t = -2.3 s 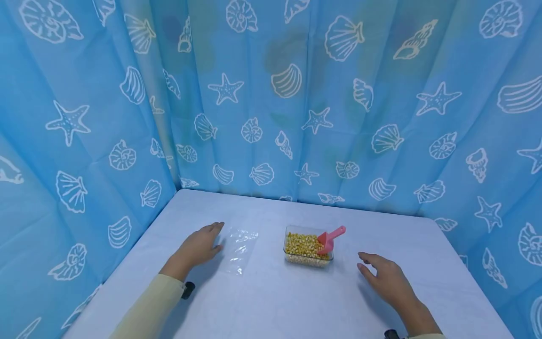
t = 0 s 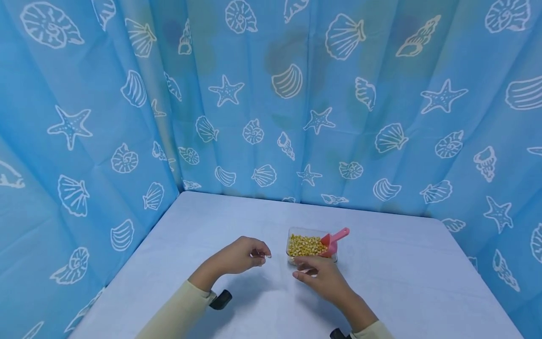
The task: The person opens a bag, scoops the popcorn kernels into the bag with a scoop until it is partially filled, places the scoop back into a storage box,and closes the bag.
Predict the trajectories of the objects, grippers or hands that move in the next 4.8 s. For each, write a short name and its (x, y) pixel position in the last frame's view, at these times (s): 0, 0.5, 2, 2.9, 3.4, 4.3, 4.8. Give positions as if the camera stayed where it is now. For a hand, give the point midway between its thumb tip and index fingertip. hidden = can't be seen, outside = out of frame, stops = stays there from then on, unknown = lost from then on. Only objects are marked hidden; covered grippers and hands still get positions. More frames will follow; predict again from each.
small clear plastic zip bag: (264, 266) (272, 264) (282, 278) stops
left hand: (272, 256) (277, 247) (288, 264) (284, 268) stops
right hand: (296, 263) (293, 267) (289, 270) (286, 269) stops

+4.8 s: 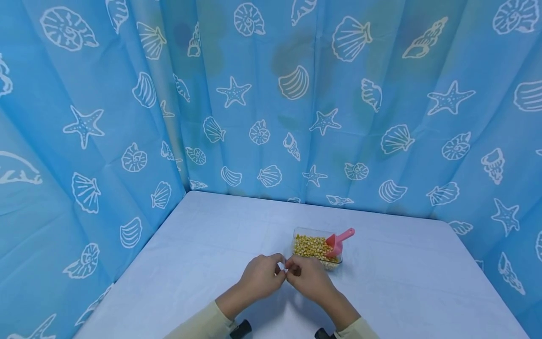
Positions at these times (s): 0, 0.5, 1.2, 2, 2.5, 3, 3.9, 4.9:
small clear plastic zip bag: (285, 278) (286, 277) (285, 277) (285, 279) (287, 279) (285, 275) (286, 273) (284, 262)
left hand: (288, 265) (288, 261) (287, 262) (288, 261) (287, 263) (279, 258) (297, 264) (295, 250)
right hand: (290, 267) (289, 266) (290, 262) (289, 264) (292, 259) (297, 259) (295, 253) (316, 242)

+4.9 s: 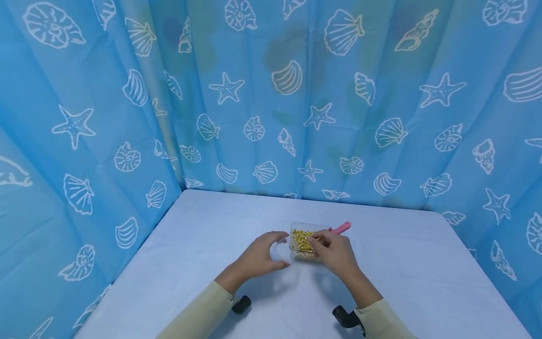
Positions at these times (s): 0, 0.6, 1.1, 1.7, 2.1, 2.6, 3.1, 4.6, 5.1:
pink plastic scoop: (335, 232) (336, 234) (335, 232) (335, 233) (336, 233) (334, 237) (334, 236) (315, 235) (313, 235)
right hand: (313, 237) (346, 219) (344, 214) (351, 216) (356, 216) (356, 226) (357, 227) (338, 221) (335, 219)

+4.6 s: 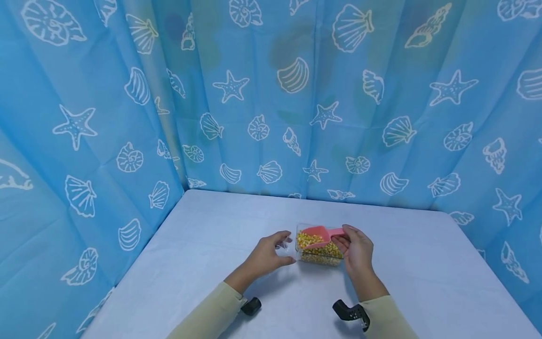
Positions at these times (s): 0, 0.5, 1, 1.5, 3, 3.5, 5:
pink plastic scoop: (322, 236) (320, 237) (318, 238) (316, 238) (314, 235) (314, 235) (335, 225)
right hand: (345, 222) (342, 220) (340, 220) (339, 219) (336, 216) (335, 215) (358, 205)

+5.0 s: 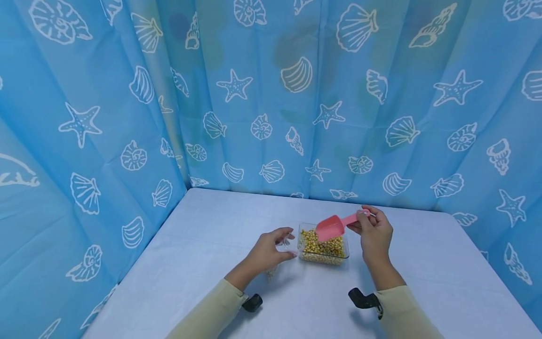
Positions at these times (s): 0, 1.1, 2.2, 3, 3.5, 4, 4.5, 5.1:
pink plastic scoop: (338, 225) (346, 227) (340, 235) (340, 236) (339, 236) (337, 230) (327, 223) (322, 229)
right hand: (361, 205) (360, 206) (361, 221) (362, 226) (364, 225) (361, 216) (351, 210) (345, 213)

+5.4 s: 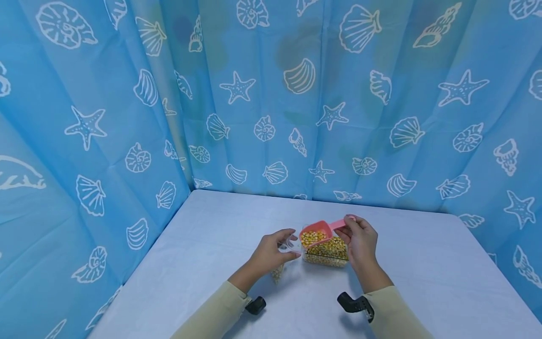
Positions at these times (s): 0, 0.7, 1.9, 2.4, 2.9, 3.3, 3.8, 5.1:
pink plastic scoop: (324, 231) (323, 230) (321, 231) (320, 230) (320, 229) (319, 229) (319, 226) (324, 220)
left hand: (301, 239) (301, 239) (300, 239) (300, 239) (300, 239) (300, 238) (300, 238) (294, 230)
right hand: (347, 213) (345, 211) (343, 210) (343, 209) (341, 208) (340, 208) (338, 206) (345, 201)

